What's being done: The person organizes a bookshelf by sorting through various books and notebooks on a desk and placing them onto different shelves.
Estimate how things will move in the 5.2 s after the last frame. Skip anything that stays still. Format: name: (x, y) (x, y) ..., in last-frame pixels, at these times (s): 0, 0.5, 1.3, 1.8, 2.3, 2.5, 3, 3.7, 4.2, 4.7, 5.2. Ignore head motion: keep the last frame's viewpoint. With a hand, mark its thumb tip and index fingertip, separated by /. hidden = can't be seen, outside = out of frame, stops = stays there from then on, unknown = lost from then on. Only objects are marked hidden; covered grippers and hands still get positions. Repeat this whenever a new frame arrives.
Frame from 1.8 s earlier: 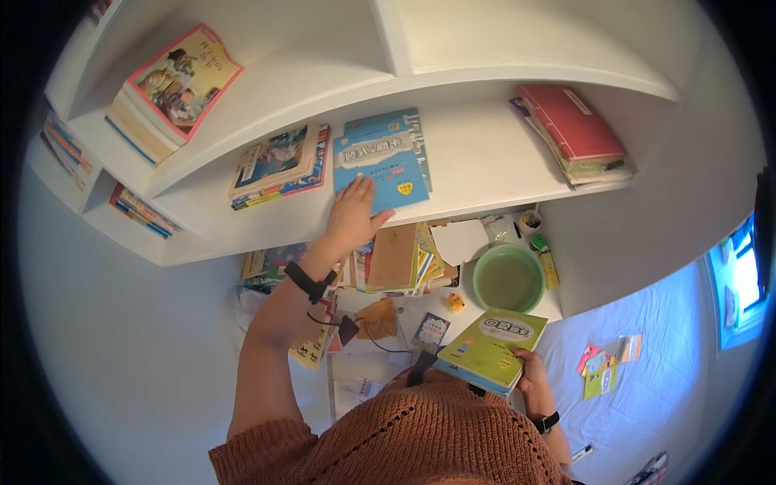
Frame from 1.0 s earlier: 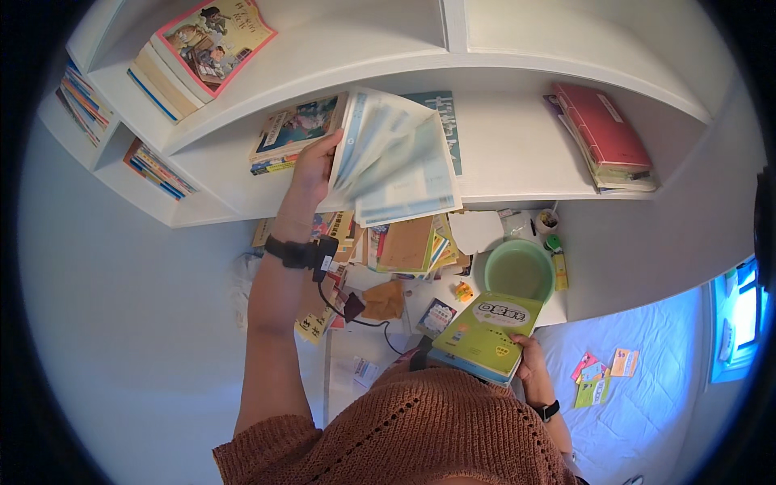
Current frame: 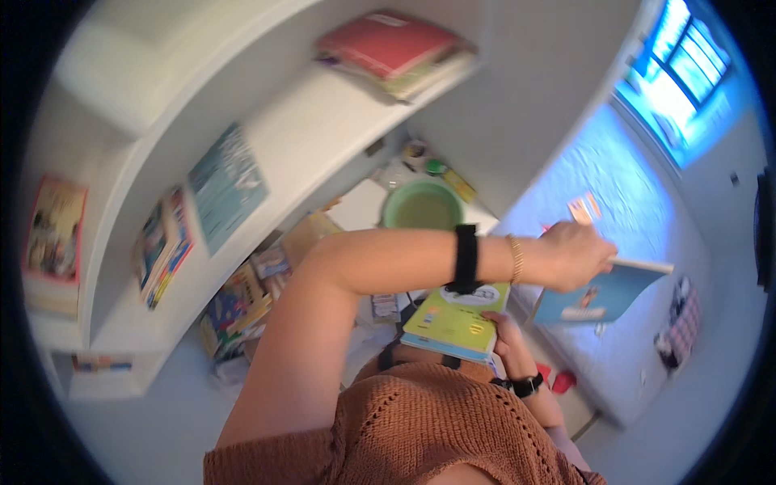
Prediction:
teal book with white characters: (228, 187) (228, 187) (248, 122) (410, 45) stops
stack of workbooks with lime green cover: (458, 319) (464, 306) (442, 285) (475, 283) (390, 276) (362, 297) (344, 301) (309, 320) (298, 349) (277, 331) (145, 287)
left hand: (605, 272)/(597, 262) (532, 265)/(548, 220) (244, 187)/(239, 156) (517, 160)/(522, 104) (337, 259)/(349, 242) (316, 296)/(313, 283) (297, 311)/(300, 292) (278, 353)/(268, 323) (257, 364)/(264, 348) (275, 369)/(274, 349) (183, 368)/(175, 341)
right hand: (481, 316)/(476, 307) (486, 308)/(485, 294) (466, 281)/(460, 266) (499, 292)/(501, 267) (424, 276)/(418, 253) (396, 293)/(391, 266) (399, 304)/(382, 271) (357, 339)/(345, 293) (348, 354)/(334, 318) (336, 335)/(316, 308) (274, 334)/(233, 236)

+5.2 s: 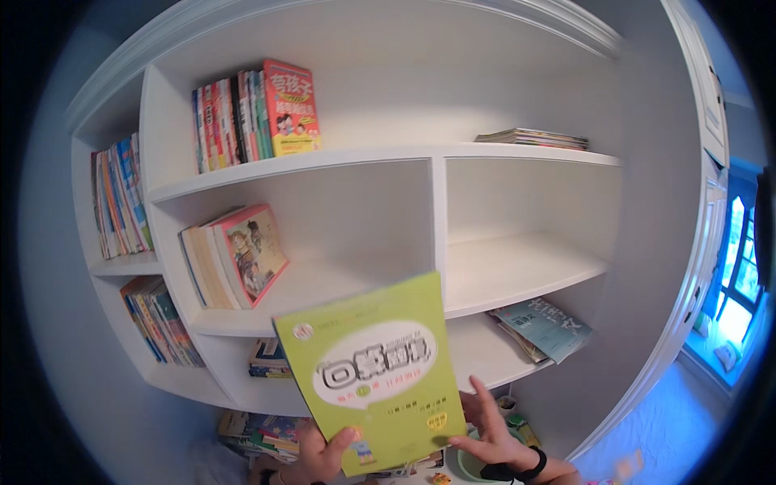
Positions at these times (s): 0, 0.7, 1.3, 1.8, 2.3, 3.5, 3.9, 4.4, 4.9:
stack of workbooks with lime green cover: (373, 378) (539, 348) (595, 280) hidden hidden hidden hidden hidden hidden
brown kraft notebook with dark emblem: (277, 484) (277, 484) (277, 484) (277, 484) (277, 484) (276, 484) outside outside outside
brown kraft notebook: (380, 440) (380, 440) (380, 440) (380, 440) (380, 440) (402, 442) (390, 446) (387, 457) outside
left hand: (353, 433)/(356, 417) (487, 343)/(499, 339) (418, 403)/(438, 412) outside outside outside outside outside outside
right hand: (447, 441)/(462, 386) (631, 324)/(651, 289) (624, 278)/(635, 246) unknown

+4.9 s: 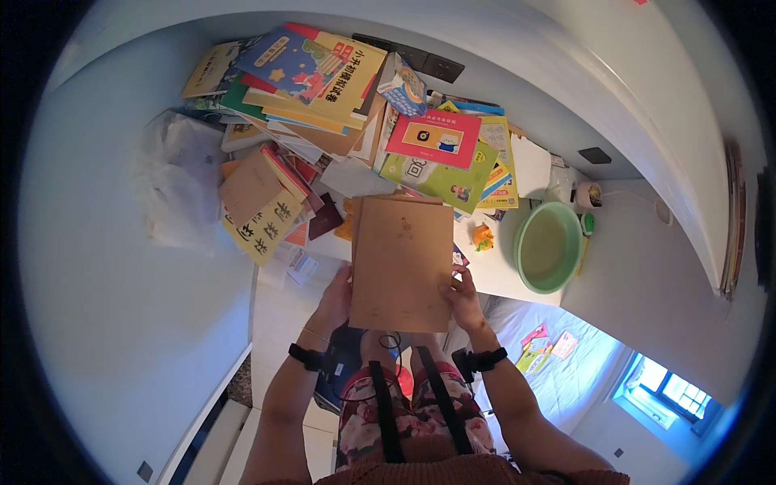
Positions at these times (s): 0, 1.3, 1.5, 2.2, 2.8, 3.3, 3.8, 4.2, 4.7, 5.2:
brown kraft notebook with dark emblem: (395, 261) (448, 201) (455, 205) (413, 270) (429, 256) (480, 197) (481, 156) stops
brown kraft notebook: (406, 266) (493, 220) (498, 221) (471, 243) (454, 213) (440, 191) (434, 150) (433, 143) stops
yellow and red test paper booklet: (339, 78) (339, 78) (339, 78) (339, 78) (339, 78) (348, 82) (348, 71) (299, 81) (428, 210) (439, 237)
pale yellow booklet: (297, 108) (297, 108) (297, 108) (297, 108) (297, 108) (297, 108) (297, 108) (297, 108) (297, 108) (321, 101)
left hand: (358, 274)/(371, 263) (448, 262)/(458, 249) (449, 263)/(457, 252) (432, 172)/(431, 159) (437, 170)/(425, 156) (337, 121)/(335, 96) (344, 91)/(340, 89) (344, 76)/(344, 75) (377, 143)/(373, 122) (366, 127)/(370, 115)
right hand: (446, 288)/(448, 273) (485, 238)/(472, 229) (488, 236)/(474, 227) (471, 272)/(461, 249) (459, 280)/(455, 261) (495, 222)/(498, 209) (493, 186)/(492, 181) (498, 189)/(508, 182) (473, 224)/(468, 213) (503, 257)/(482, 246)

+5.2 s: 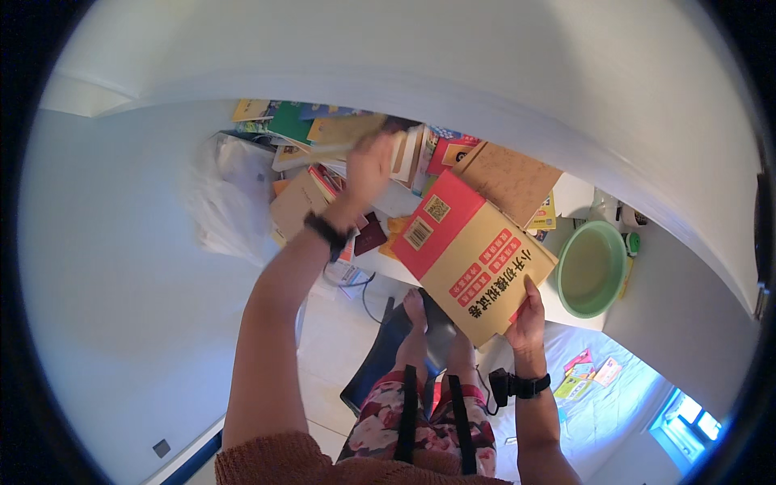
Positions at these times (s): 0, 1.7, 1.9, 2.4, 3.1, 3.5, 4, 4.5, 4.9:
yellow and red test paper booklet: (473, 257) (601, 380) stops
blue notebook with star and fox: (330, 110) (360, 90) (363, 90) (407, 250) (434, 243) stops
orange workbook: hidden (348, 120) (348, 120) (348, 120) (348, 120) (348, 120) (355, 123) (341, 244) (489, 354)
left hand: (394, 153)/(397, 141) (376, 89)/(380, 92) (377, 101)/(379, 100) (376, 256)/(384, 251) (420, 256)/(417, 255) (327, 155)/(317, 146) (343, 146)/(330, 142) (308, 269)/(310, 237) (433, 450)/(459, 405)
right hand: (530, 280)/(511, 268) (538, 396)/(532, 391) (536, 392)/(530, 387) (514, 381)/(507, 373) (500, 381)/(497, 372) (574, 301)/(604, 272) (568, 147)/outside (497, 354)/(503, 314) (555, 337)/(508, 334)

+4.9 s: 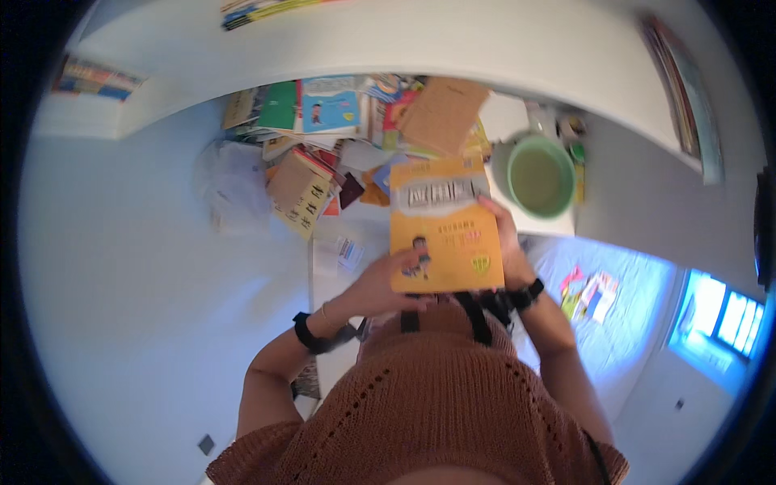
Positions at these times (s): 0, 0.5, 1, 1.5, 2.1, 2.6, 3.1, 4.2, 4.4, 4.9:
orange workbook: (445, 226) (476, 204) (491, 196) (500, 208) (520, 298) (579, 317) stops
blue math workbook: (330, 103) (330, 103) (330, 103) (330, 103) (330, 103) (330, 103) (319, 123) (449, 252) (461, 260) (612, 333)
left hand: (421, 297)/(428, 255) (435, 277)/(460, 230) (459, 252)/(464, 225) (570, 184)/(550, 187) (439, 193)/(439, 187) (344, 154)/(341, 148) (315, 129)/(292, 130) (411, 249)/(428, 221) (421, 242)/(433, 222) (312, 165)/(316, 166)
right hand: (483, 193)/(448, 200) (539, 205)/(511, 189) (557, 219)/(528, 198) (574, 240)/(540, 215) (547, 316)/(551, 310) (552, 317)/(550, 310) (508, 288)/(507, 283) (494, 222)/(469, 221) (508, 258)/(500, 249) (589, 332)/(593, 339)

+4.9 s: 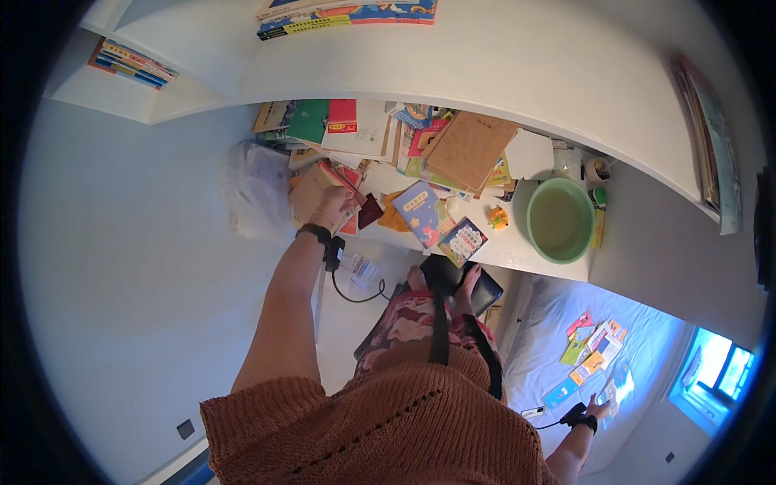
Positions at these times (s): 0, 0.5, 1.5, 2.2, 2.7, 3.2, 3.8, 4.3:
blue math workbook: (618, 388) (590, 374) stops
small red booklet: (342, 116) (353, 127) (452, 240) (465, 210) stops
white notebook: (361, 133) (361, 133) (361, 133) (354, 137) (341, 140) (343, 233) (397, 245) (538, 257)
left hand: (345, 188)/(349, 189) (358, 131)/(338, 124) (454, 254)/(445, 259) (382, 150)/(367, 133) (313, 140)/(312, 142) (269, 216)/(281, 211) (204, 219)/(225, 222) (332, 144)/(361, 152)
right hand: (597, 386)/(599, 394) (529, 333)/(524, 326) (512, 342)/(513, 336) (513, 341)/(512, 338) (515, 319)/(514, 313) (470, 251)/(475, 231) (478, 235)/(467, 225) (518, 284)/(517, 268)

